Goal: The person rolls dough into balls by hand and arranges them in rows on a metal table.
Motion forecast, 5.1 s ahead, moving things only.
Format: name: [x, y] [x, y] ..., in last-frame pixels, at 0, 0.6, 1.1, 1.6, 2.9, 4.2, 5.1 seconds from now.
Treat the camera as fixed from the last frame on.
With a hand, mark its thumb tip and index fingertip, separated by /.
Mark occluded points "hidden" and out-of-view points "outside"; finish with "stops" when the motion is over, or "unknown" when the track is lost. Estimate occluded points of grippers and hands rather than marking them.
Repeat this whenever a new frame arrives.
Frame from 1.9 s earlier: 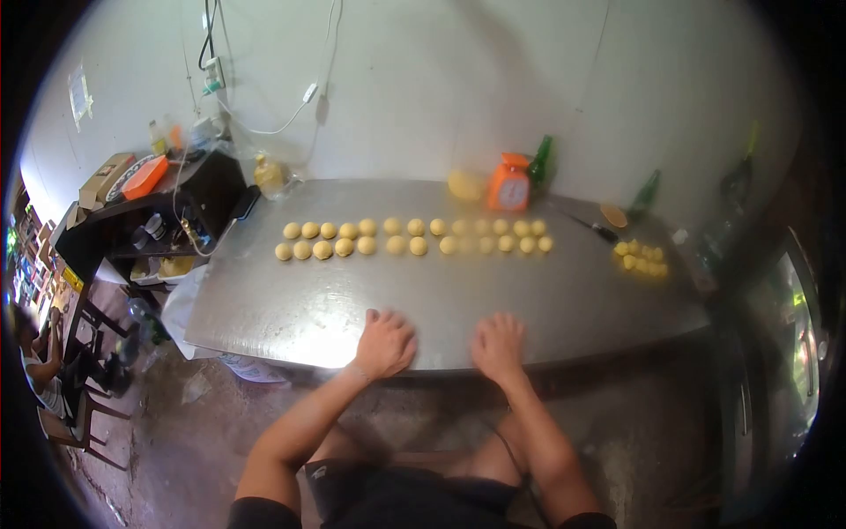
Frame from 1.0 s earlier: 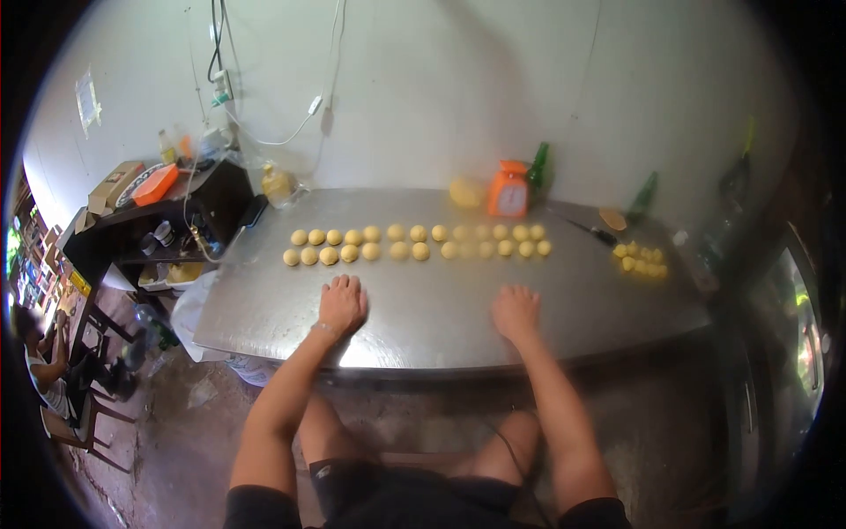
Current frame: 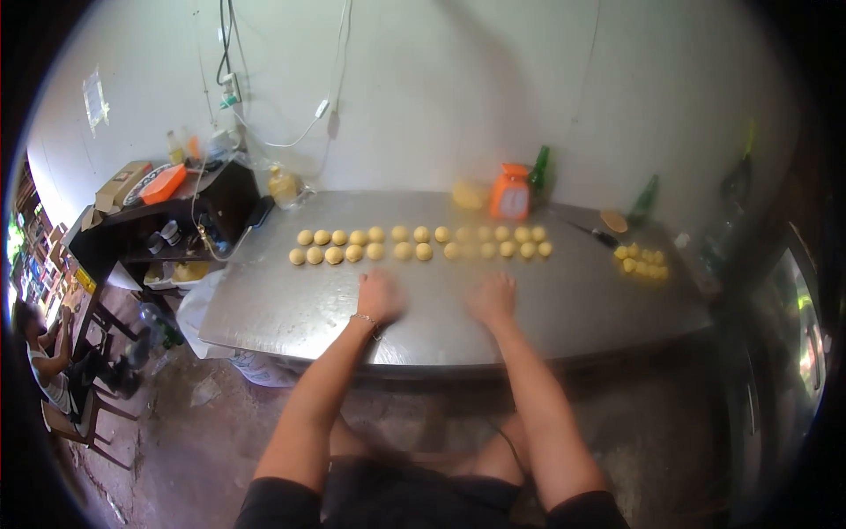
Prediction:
left hand: [401, 293]/[395, 288] [392, 307]/[378, 297] [390, 307]/[377, 294] [396, 316]/[383, 305] [406, 321]/[401, 320] [388, 308]/[385, 305] [417, 280]/[413, 281]
right hand: [470, 287]/[481, 284] [476, 298]/[492, 292] [478, 296]/[491, 291] [482, 305]/[489, 301] [467, 322]/[469, 319] [469, 311]/[471, 310] [449, 280]/[455, 281]

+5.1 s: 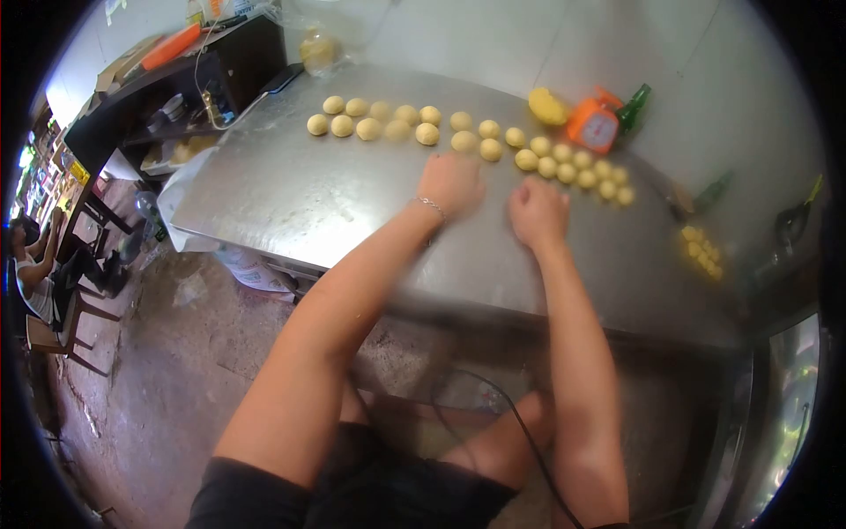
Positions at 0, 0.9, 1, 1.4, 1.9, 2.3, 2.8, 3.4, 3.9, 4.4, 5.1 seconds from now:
yellow dough ball: hidden [570, 234] [571, 233] [568, 236] [568, 236] [569, 235] [568, 235] [568, 235] [580, 230] [590, 226] [590, 229]
left hand: [479, 180]/[470, 181] [435, 186]/[429, 183] [434, 186]/[428, 184] [433, 183]/[426, 182] [432, 183]/[425, 182] [433, 182]/[424, 181] [433, 183]/[423, 180] [431, 181]/[424, 183] [424, 171]/[408, 158] [410, 161]/[403, 151] [424, 182]/[413, 165]
right hand: [518, 192]/[524, 196] [564, 226]/[567, 225] [565, 224]/[569, 222] [565, 221]/[572, 220] [564, 222]/[571, 219] [566, 222]/[572, 220] [567, 220]/[573, 221] [566, 221]/[573, 221] [563, 224]/[577, 222] [584, 225]/[594, 212] [582, 229]/[591, 215]

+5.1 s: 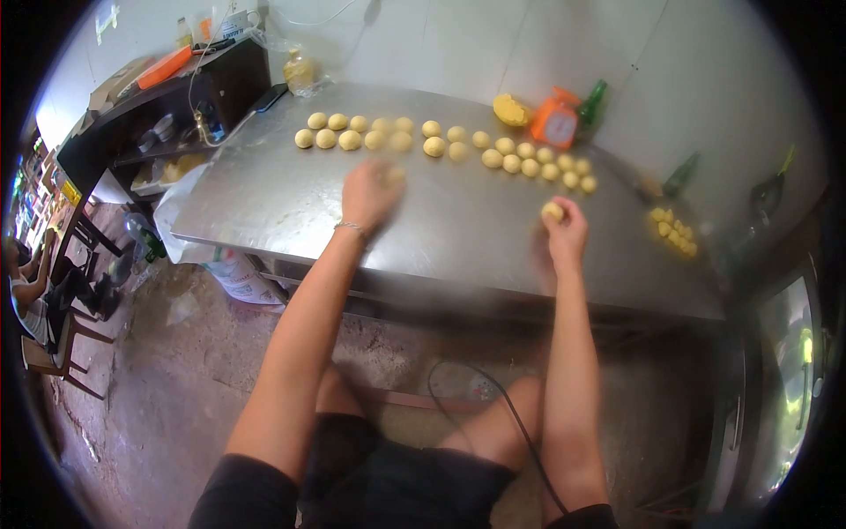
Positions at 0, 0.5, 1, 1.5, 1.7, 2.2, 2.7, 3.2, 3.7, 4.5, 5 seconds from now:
left hand: [399, 181]/[390, 167] [401, 175]/[391, 156] [400, 181]/[395, 160] [404, 178]/[394, 158] [396, 169]/[397, 158] [403, 171]/[394, 155] [400, 168]/[393, 162] [395, 162]/[396, 167] [404, 175]/[396, 166] stops
right hand: [545, 214]/[552, 200] [556, 207]/[563, 196] [547, 212]/[558, 199] [552, 205]/[559, 196] [563, 199]/[559, 195] [550, 205]/[560, 195] [552, 201]/[555, 200] [546, 208]/[554, 201] stops

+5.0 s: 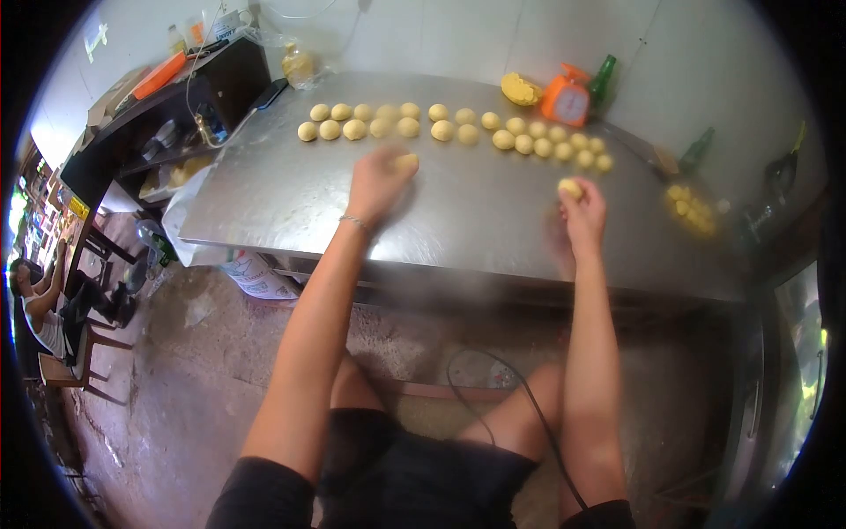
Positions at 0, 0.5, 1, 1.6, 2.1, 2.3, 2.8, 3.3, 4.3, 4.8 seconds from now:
left hand: [413, 165]/[404, 157] [413, 165]/[404, 158] [414, 165]/[405, 157] [414, 166]/[407, 159] [414, 166]/[406, 158] [414, 166]/[408, 159] [408, 164]/[412, 169] [458, 198]/[449, 191] [430, 222]/[425, 212] [501, 196]/[492, 192]
right hand: [562, 189]/[569, 180] [562, 189]/[569, 180] [563, 189]/[568, 181] [562, 189]/[568, 180] [562, 189]/[569, 181] [562, 190]/[569, 181] [573, 193]/[571, 182] [509, 202]/[516, 194] [548, 220]/[554, 218] [501, 183]/[504, 172]

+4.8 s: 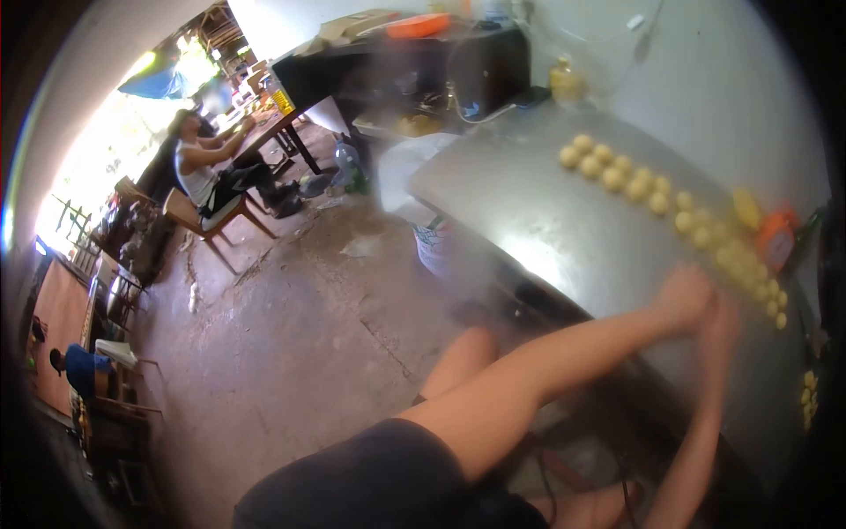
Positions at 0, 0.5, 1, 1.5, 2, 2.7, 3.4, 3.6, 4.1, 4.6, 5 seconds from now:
yellow dough ball: hidden hidden hidden hidden hidden hidden [683, 387] [707, 352] hidden hidden hidden
left hand: [706, 313]/[700, 304] [694, 259]/[689, 257] [631, 252]/[631, 243] [687, 331]/[680, 314] [704, 268]/[699, 263] [683, 253]/[679, 249] [682, 255]/[674, 253] [680, 255]/[673, 254] [682, 254]/[674, 248] [655, 313]/[652, 303] [701, 282]/[692, 280]
right hand: [710, 301]/[715, 291] [736, 290]/[738, 295] [746, 373]/[748, 373] [700, 345]/[708, 339] [726, 286]/[729, 287] unknown

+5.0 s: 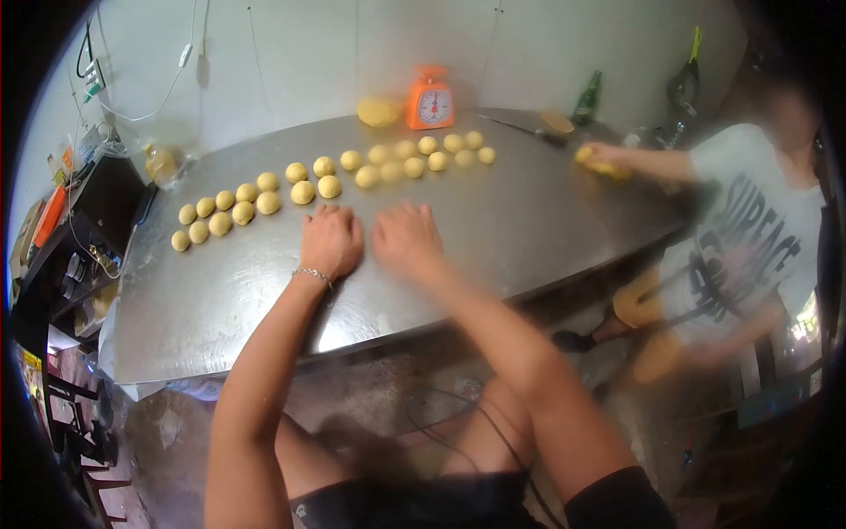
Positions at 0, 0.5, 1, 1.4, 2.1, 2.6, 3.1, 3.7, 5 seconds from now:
left hand: [355, 222]/[348, 226] [295, 269]/[290, 263] [364, 240]/[359, 239] [300, 237]/[293, 233] [363, 263]/[351, 264] [318, 225]/[311, 228] [284, 312]/[283, 307] [332, 228]/[328, 231] [344, 236]/[336, 240]
right hand: [380, 229]/[384, 228] [452, 241]/[454, 241] [383, 245]/[388, 240] [445, 210]/[449, 209] [382, 256]/[392, 252] [425, 193]/[431, 195] [487, 243]/[494, 246] [425, 193]/[431, 191] [398, 216]/[409, 216]

